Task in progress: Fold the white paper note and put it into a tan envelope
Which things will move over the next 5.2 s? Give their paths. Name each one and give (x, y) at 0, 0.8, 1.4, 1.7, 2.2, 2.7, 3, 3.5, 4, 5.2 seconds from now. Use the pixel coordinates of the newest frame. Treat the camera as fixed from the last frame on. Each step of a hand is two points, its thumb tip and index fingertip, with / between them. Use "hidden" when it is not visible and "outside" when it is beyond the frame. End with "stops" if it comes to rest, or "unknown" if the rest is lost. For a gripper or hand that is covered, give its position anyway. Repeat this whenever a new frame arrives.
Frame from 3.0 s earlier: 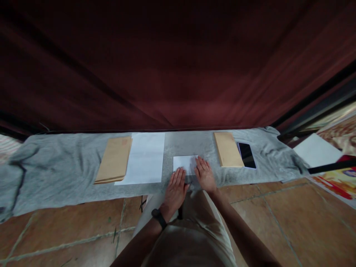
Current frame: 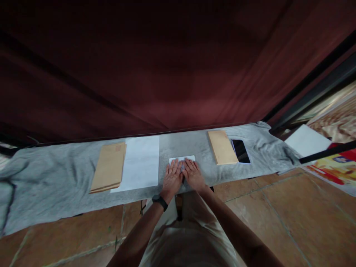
folded white paper note: (183, 166) (183, 166) (183, 166) (183, 166) (184, 166) (181, 155) (185, 167) stops
left hand: (181, 173)/(181, 162) (178, 185)/(172, 172) (185, 184)/(181, 171) (183, 186)/(178, 173) (183, 186)/(179, 173) (168, 173)/(163, 160) (179, 181)/(178, 169) (181, 181)/(180, 170) (176, 179)/(181, 171) (181, 175)/(177, 163)
right hand: (185, 170)/(183, 161) (195, 171)/(195, 161) (186, 173)/(184, 163) (187, 170)/(186, 162) (187, 160)/(184, 158) (188, 160)/(184, 160) (193, 178)/(188, 176) (184, 172)/(182, 164) (190, 168)/(190, 160) (189, 168)/(190, 158)

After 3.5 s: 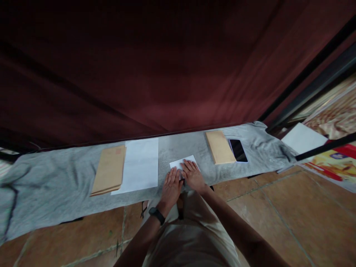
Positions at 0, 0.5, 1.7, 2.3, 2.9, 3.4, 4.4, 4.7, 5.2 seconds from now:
left hand: (180, 182)/(179, 171) (175, 180)/(180, 172) (180, 176)/(176, 164) (183, 191)/(180, 180) (183, 192)/(179, 180) (182, 193)/(178, 179) (184, 194)/(181, 179) stops
right hand: (183, 172)/(181, 165) (189, 169)/(189, 161) (188, 169)/(189, 159) (175, 177)/(171, 170) (174, 171)/(172, 163) (196, 178)/(194, 168) (187, 180)/(183, 172) (196, 171)/(195, 163) (195, 165)/(196, 166)

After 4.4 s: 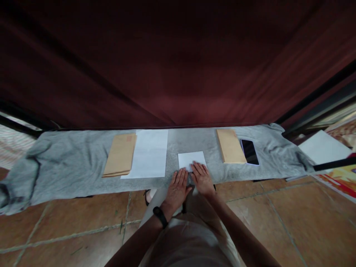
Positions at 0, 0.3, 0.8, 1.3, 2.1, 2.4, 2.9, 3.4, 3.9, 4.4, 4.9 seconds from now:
left hand: (190, 187)/(188, 173) (188, 185)/(186, 172) (190, 184)/(187, 170) (197, 183)/(195, 168) (193, 173)/(193, 162) (192, 166)/(190, 155) (189, 166)/(187, 155) (188, 166)/(187, 155) (189, 166)/(188, 156) (190, 182)/(190, 170) (187, 180)/(189, 170)
right hand: (194, 174)/(191, 166) (203, 166)/(203, 159) (203, 160)/(204, 162) (209, 157)/(208, 158) (194, 165)/(194, 156) (196, 164)/(196, 155) (207, 163)/(208, 154) (192, 161)/(191, 153) (202, 161)/(204, 152) stops

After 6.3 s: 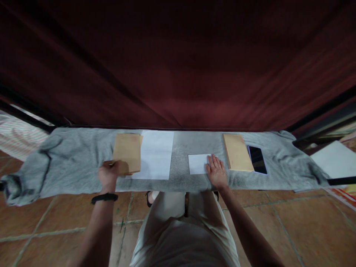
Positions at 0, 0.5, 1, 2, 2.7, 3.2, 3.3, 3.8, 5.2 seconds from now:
tan envelope: (127, 152) (142, 159) (142, 161) (147, 158) stops
left hand: (121, 163)/(116, 164) (149, 168)/(145, 168) (153, 171)/(149, 171) (202, 186)/(201, 172) (199, 189)/(198, 175) (199, 188)/(199, 173) (199, 188)/(199, 173) (194, 188)/(193, 174) (190, 162)/(188, 163)
right hand: (207, 166)/(209, 157) (207, 166)/(209, 157) (207, 166)/(209, 157) (207, 166)/(209, 157) (193, 167)/(191, 160) (204, 164)/(203, 156) (207, 164)/(206, 156) (214, 165)/(214, 158) (210, 167)/(209, 167)

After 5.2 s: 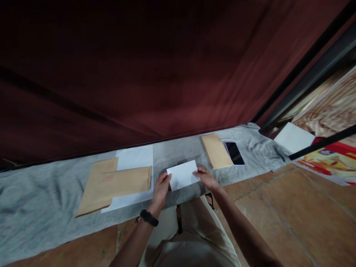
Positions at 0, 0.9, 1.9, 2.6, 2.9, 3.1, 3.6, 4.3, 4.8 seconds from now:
left hand: (173, 174)/(172, 174) (168, 193)/(178, 187) (173, 193)/(178, 184) (171, 195)/(179, 185) (182, 189)/(181, 178) (182, 189)/(179, 177) (181, 185)/(179, 174) (180, 189)/(185, 180) (180, 190)/(182, 183)
right hand: (193, 173)/(193, 173) (199, 176)/(194, 176) (192, 187)/(189, 176) (190, 188)/(182, 182) (190, 188)/(182, 181) (190, 188)/(182, 181) (191, 186)/(183, 179) (192, 187)/(184, 179) (179, 183)/(175, 176)

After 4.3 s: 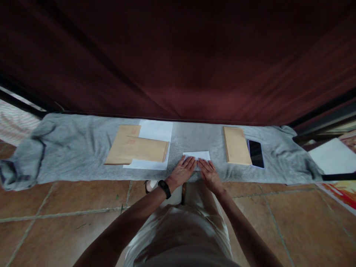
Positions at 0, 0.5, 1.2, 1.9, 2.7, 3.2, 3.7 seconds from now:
left hand: (191, 170)/(197, 164) (191, 171)/(194, 165) (190, 171)/(193, 163) (177, 172)/(186, 167) (184, 172)/(191, 166) (184, 168)/(190, 164) (178, 171)/(187, 163)
right hand: (202, 172)/(197, 162) (192, 164)/(189, 157) (201, 166)/(201, 156) (203, 166)/(203, 156) (209, 163)/(209, 158) (214, 163)/(214, 157) (208, 164)/(209, 159)

